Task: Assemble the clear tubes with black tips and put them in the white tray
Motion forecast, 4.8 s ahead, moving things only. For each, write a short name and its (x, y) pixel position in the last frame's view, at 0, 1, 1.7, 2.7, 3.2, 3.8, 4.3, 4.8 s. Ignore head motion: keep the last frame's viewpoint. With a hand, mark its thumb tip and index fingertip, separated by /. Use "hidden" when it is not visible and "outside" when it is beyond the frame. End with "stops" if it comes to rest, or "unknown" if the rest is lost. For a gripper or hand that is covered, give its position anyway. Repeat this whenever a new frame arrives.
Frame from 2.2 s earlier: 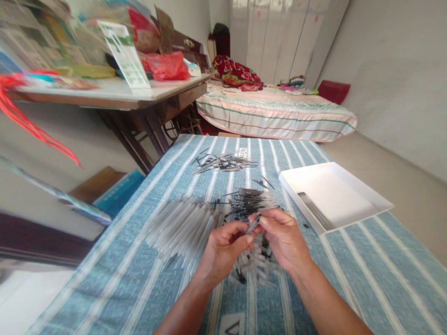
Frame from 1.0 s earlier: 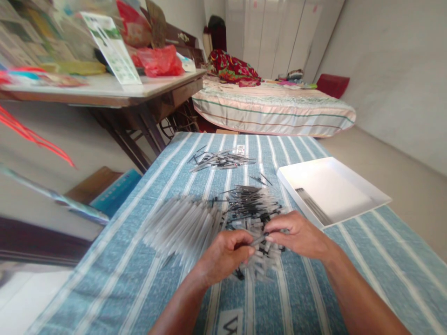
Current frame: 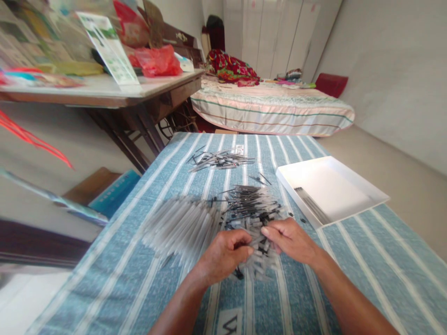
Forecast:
clear pen tube: (251, 245) (253, 245) (250, 240) (250, 236) (239, 221) (236, 226) (241, 230) (239, 230)
left hand: (251, 251)/(250, 256) (251, 253)/(251, 256) (248, 245)/(247, 250) (250, 241)/(249, 246) (244, 229)/(243, 231) (237, 224)/(234, 223) (237, 223)/(234, 223) (239, 227)/(238, 227)
right hand: (263, 231)/(276, 248) (265, 230)/(273, 246) (261, 233)/(271, 245) (274, 220)/(280, 235) (287, 217)/(288, 222) (271, 238)/(276, 244) (264, 244)/(268, 249) (262, 244)/(265, 248)

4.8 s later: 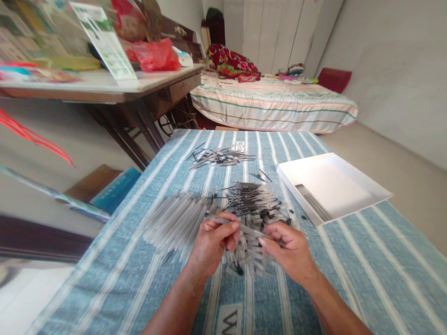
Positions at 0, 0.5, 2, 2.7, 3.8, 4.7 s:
clear pen tube: (239, 227) (239, 225) (318, 189) (318, 197) stops
left hand: (239, 224)/(238, 224) (240, 224)/(238, 226) (250, 227)/(250, 224) (253, 229)/(252, 227) (243, 222)/(242, 219) (228, 221)/(231, 217)
right hand: (262, 240)/(265, 244) (262, 240)/(264, 245) (327, 197)/(329, 202) (327, 203)/(330, 207) (298, 207)/(298, 212) (272, 212)/(271, 216)

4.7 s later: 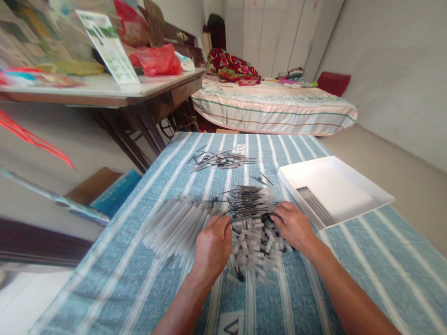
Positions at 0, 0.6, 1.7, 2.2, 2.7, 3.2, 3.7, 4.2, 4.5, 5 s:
clear pen tube: hidden hidden hidden (231, 227) (234, 230) (242, 230) (246, 229) (248, 229) (250, 230) (252, 229)
left hand: (229, 226)/(233, 221) (222, 233)/(222, 235) (225, 235)/(229, 231) (228, 234)/(234, 228) (231, 236)/(237, 230) (243, 241)/(244, 244) (248, 237)/(248, 235) (251, 238)/(250, 233) (252, 240)/(252, 236) (251, 241)/(250, 238)
right hand: (274, 216)/(273, 220) (272, 216)/(271, 218) (256, 216)/(254, 217) (277, 207)/(273, 211) (277, 208)/(277, 213) (267, 220)/(271, 224) (280, 222)/(274, 221) (271, 236)/(269, 235) (265, 231)/(265, 230) (262, 229)/(258, 229)

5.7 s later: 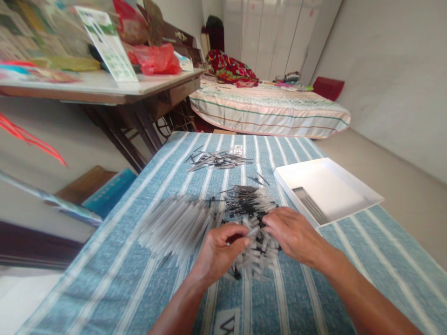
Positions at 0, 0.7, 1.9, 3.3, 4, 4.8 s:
clear pen tube: (252, 233) (255, 243) (257, 246) (256, 246) (256, 245) (243, 230)
left hand: (249, 241)/(251, 240) (252, 249)/(254, 255) (254, 255)/(254, 260) (254, 254)/(253, 258) (252, 252)/(254, 256) (244, 236)/(243, 237)
right hand: (268, 228)/(267, 232) (268, 239)/(271, 244) (266, 243)/(276, 255) (265, 240)/(276, 254) (264, 239)/(270, 251) (276, 226)/(279, 234)

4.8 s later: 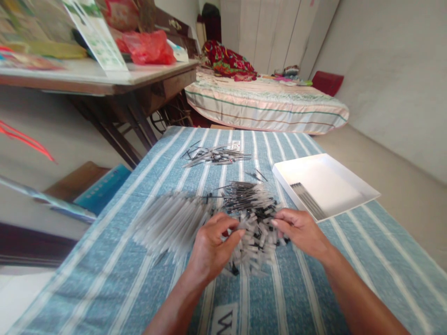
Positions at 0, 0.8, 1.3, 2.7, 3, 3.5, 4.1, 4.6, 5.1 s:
clear pen tube: (241, 226) (226, 219) (234, 225) (238, 230) (237, 223) (309, 179) (315, 196) stops
left hand: (242, 232)/(241, 233) (227, 217)/(225, 218) (232, 218)/(228, 218) (233, 222)/(232, 224) (231, 218)/(229, 220) (241, 223)/(240, 220) (247, 227)/(246, 225) (242, 226)/(242, 224) (237, 222)/(235, 220)
right hand: (274, 222)/(277, 230) (263, 235)/(264, 237) (261, 243)/(258, 248) (258, 242)/(257, 248) (255, 237)/(255, 242) (315, 192)/(314, 196) (320, 202)/(325, 205) (320, 199)/(321, 205) (275, 215)/(274, 219)

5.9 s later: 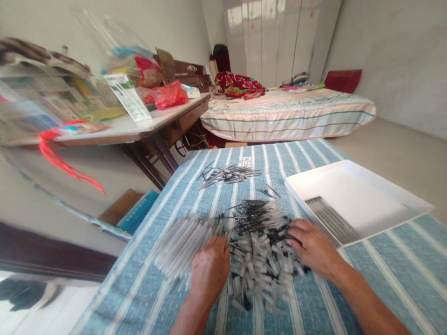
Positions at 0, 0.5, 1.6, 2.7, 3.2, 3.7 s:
left hand: (226, 249)/(227, 251) (229, 249)/(230, 250) (243, 253)/(245, 257) (248, 259)/(246, 257) (245, 255)/(244, 254) (251, 261)/(252, 261)
right hand: (290, 238)/(289, 243) (291, 239)/(290, 245) (293, 239)/(286, 243) (300, 227)/(292, 225) (293, 231)/(288, 233) (278, 240)/(279, 246)

